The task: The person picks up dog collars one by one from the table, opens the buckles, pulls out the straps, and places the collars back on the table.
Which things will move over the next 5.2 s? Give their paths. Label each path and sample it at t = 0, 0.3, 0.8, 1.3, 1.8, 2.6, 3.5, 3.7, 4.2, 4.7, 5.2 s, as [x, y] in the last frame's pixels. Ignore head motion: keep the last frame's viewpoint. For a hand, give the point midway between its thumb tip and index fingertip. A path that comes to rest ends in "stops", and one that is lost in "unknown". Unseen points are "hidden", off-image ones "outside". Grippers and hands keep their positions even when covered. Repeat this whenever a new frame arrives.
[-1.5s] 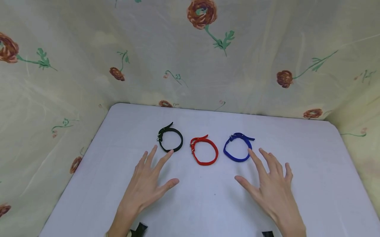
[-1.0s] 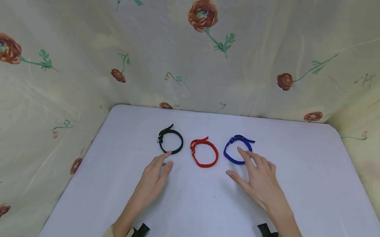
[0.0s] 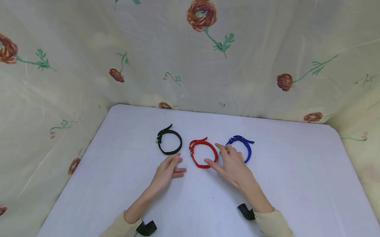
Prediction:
red dog collar: [204, 153] [204, 153] [202, 153] [202, 154] [200, 159] [199, 172] [199, 187] [200, 187] [201, 189] [205, 190] [206, 191]
left hand: [188, 153] [189, 152] [193, 153] [195, 154] [193, 157] [193, 163] [201, 177] [203, 177] [203, 176] [200, 173] [200, 173]
right hand: [217, 151] [217, 149] [218, 151] [218, 152] [216, 154] [214, 166] [210, 177] [206, 176] [204, 176] [208, 175] [208, 176]

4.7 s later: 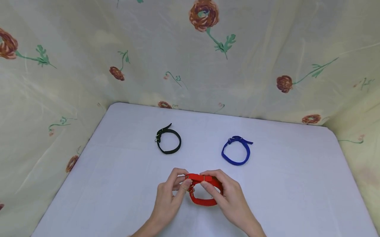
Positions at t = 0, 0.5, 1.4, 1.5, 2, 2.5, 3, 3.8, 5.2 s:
red dog collar: [204, 190] [206, 190] [204, 191] [204, 191] [200, 192] [201, 194] [203, 188] [199, 185] [198, 195]
left hand: [199, 173] [199, 172] [200, 174] [200, 174] [203, 177] [195, 171] [202, 176] [205, 181] [205, 178]

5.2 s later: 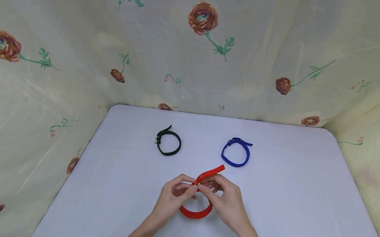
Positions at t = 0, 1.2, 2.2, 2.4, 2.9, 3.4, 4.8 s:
right hand: [206, 180] [207, 181] [214, 174] [217, 171] [211, 177] stops

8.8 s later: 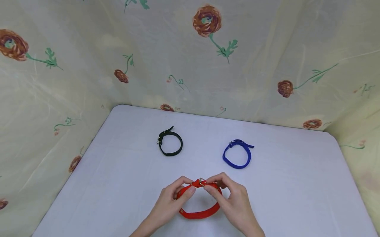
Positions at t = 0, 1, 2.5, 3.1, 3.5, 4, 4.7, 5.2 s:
red dog collar: [200, 199] [199, 201] [208, 195] [209, 178] [209, 177] [209, 177] [210, 173] [210, 172]
left hand: [203, 181] [203, 186] [166, 164] [159, 164] [161, 168] [163, 166] [165, 162] [165, 162]
right hand: [211, 180] [212, 180] [255, 161] [269, 159] [267, 167] [264, 172] stops

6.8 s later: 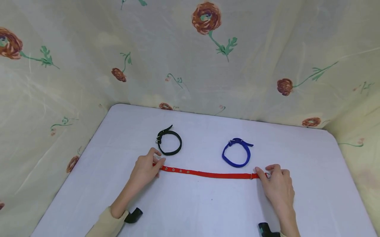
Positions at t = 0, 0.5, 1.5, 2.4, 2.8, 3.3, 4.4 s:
left hand: [172, 155] [182, 152] [175, 163] [170, 166] [168, 164] stops
right hand: [265, 167] [265, 164] [259, 174] [261, 176] [264, 170] [264, 169] [266, 173]

